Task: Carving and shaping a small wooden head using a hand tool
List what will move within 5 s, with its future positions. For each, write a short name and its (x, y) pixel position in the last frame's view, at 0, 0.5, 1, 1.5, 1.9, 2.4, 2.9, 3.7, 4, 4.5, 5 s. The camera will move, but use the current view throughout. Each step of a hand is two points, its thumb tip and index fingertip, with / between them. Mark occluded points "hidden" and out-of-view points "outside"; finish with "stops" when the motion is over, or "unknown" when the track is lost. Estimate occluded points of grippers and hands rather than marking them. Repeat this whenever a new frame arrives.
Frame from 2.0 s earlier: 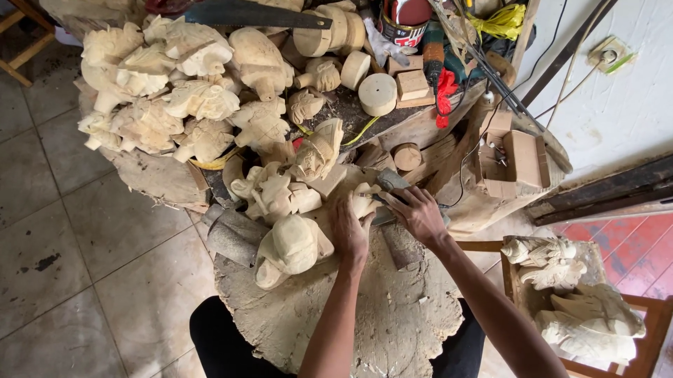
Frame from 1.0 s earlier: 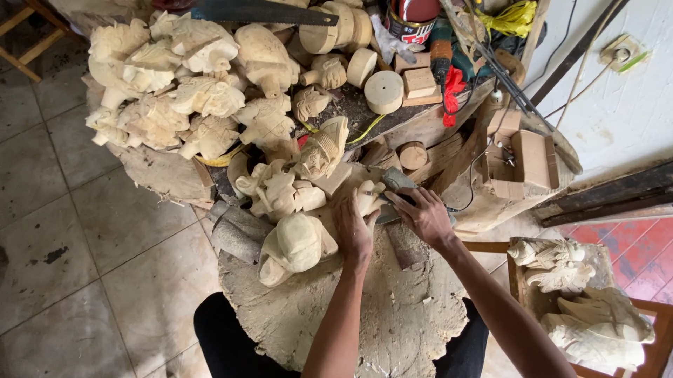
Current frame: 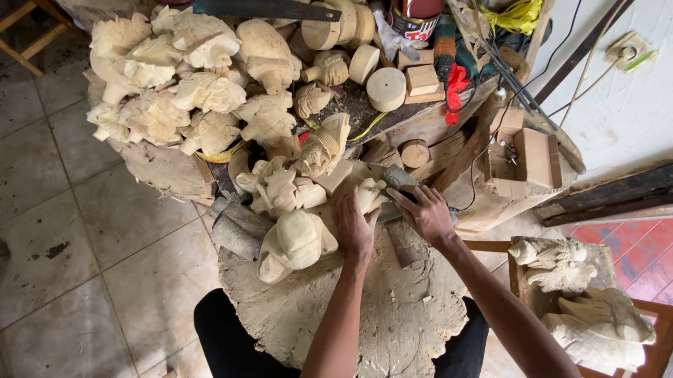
left hand: (382, 211)/(356, 187) (383, 210)/(354, 190) (382, 212)/(355, 192) (382, 212)/(355, 191) (382, 211)/(357, 190) (380, 210)/(357, 189) (371, 205)/(357, 189) (373, 207)/(351, 193) (367, 208)/(341, 197) (357, 199)/(364, 188) (376, 217)/(357, 185)
right hand: (397, 203)/(390, 193) (394, 206)/(390, 200) (398, 201)/(389, 190) (398, 202)/(390, 191) (398, 200)/(393, 190) (403, 199)/(399, 188) (400, 203)/(395, 192) (398, 207)/(395, 197) (406, 200)/(403, 188) stops

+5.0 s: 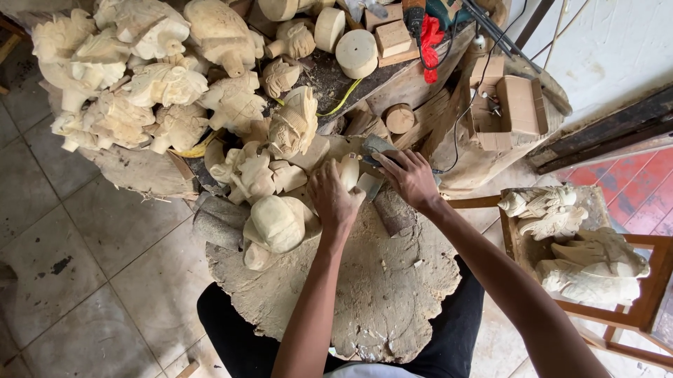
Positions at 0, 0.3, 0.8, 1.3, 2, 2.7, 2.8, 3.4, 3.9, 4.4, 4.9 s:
left hand: (358, 190)/(334, 161) (352, 177)/(330, 162) (359, 185)/(334, 161) (354, 177)/(333, 159) stops
right hand: (380, 168)/(375, 155) (379, 168)/(376, 159) (378, 170)/(372, 162) (377, 170)/(369, 161) (374, 174)/(368, 166) (372, 176)/(367, 168) (375, 173)/(369, 165) (375, 170)/(370, 162) (376, 170)/(371, 162) (374, 174)/(367, 165) (372, 175)/(367, 166)

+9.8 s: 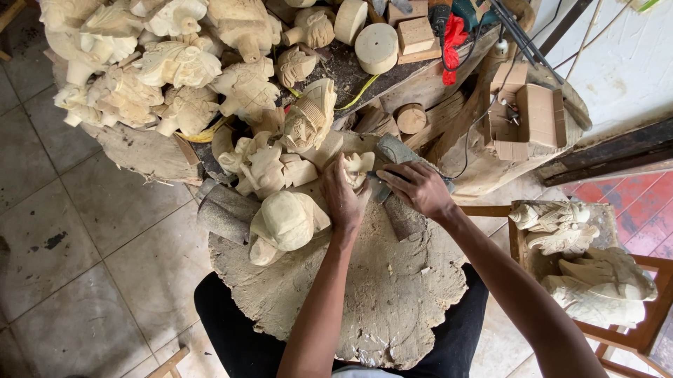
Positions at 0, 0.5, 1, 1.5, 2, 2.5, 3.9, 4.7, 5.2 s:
right hand: (389, 182)/(379, 175) (389, 180)/(383, 172) (389, 181)/(382, 172) (389, 182)/(381, 175) (388, 179)/(382, 172) (389, 182)/(382, 175) (389, 178)/(381, 170) (395, 169)/(389, 160) (394, 171)/(387, 163)

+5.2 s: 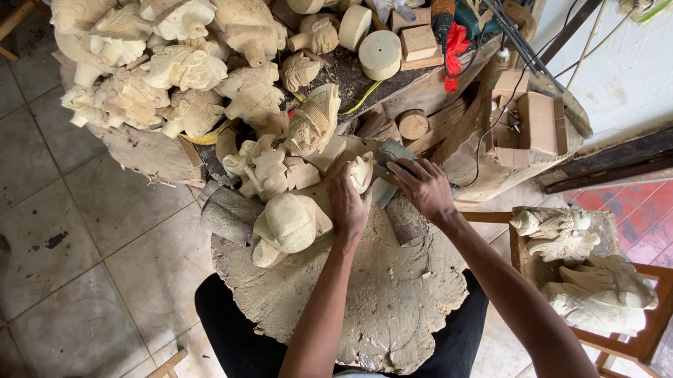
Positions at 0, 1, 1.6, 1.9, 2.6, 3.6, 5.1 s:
left hand: (373, 188)/(353, 163) (373, 185)/(348, 159) (367, 177)/(342, 162) (368, 175)/(335, 158) (364, 174)/(353, 159) (374, 185)/(344, 155) (375, 182)/(347, 163)

